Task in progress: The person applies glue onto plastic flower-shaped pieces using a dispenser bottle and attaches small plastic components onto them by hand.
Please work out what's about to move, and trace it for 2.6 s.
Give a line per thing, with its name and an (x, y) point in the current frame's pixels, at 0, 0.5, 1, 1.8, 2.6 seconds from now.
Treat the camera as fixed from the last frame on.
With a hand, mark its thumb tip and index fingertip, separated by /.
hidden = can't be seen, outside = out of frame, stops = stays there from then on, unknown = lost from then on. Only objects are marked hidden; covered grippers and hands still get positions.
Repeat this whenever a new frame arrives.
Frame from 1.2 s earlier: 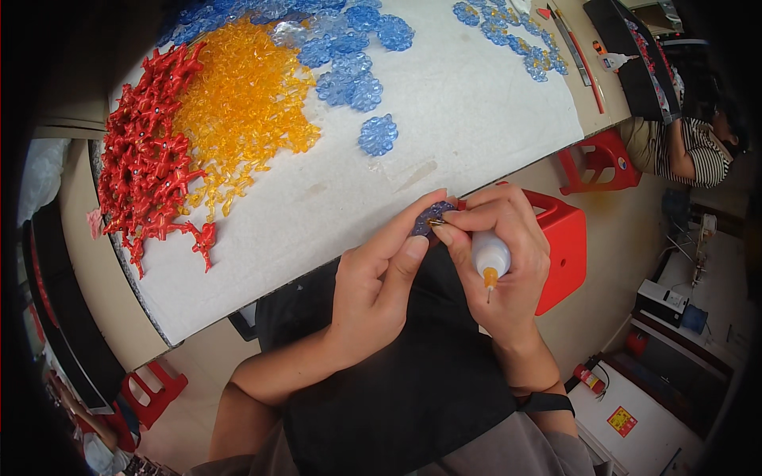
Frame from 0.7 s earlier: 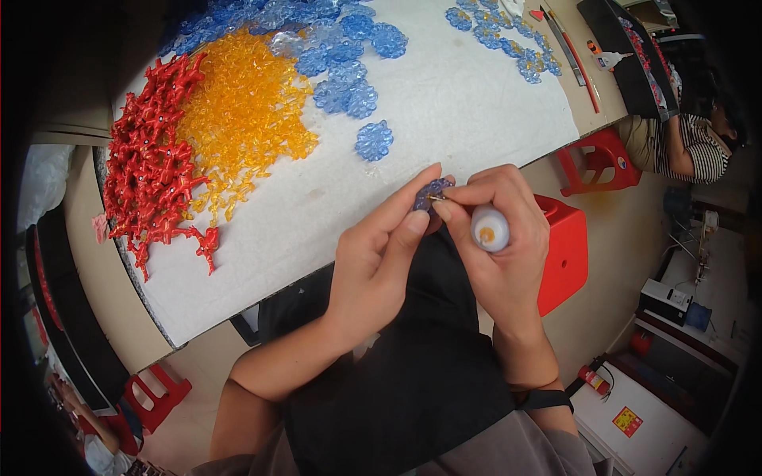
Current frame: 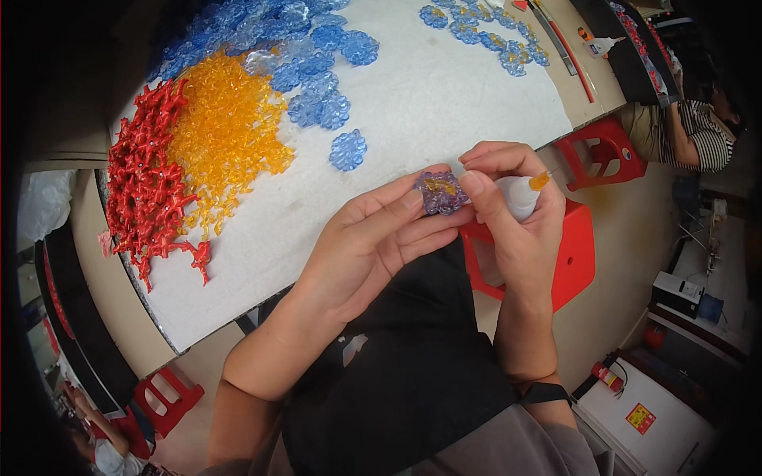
blue plastic flower piece: (442, 193) (455, 180) (468, 184) (459, 186) (456, 183)
white glue bottle with orange nozzle: (519, 195) (515, 201) (523, 212) (514, 211) hidden
small amber plastic component: (441, 187) (459, 178) hidden hidden hidden
left hand: (414, 186)/(443, 173) (446, 186)/(456, 166) (460, 197)/(465, 174) (449, 199)/(458, 170) (446, 196)/(457, 168)
right hand: (460, 178)/(476, 171) (464, 188)/(478, 182) (477, 193)/(487, 190) (467, 192)/(479, 190) unknown

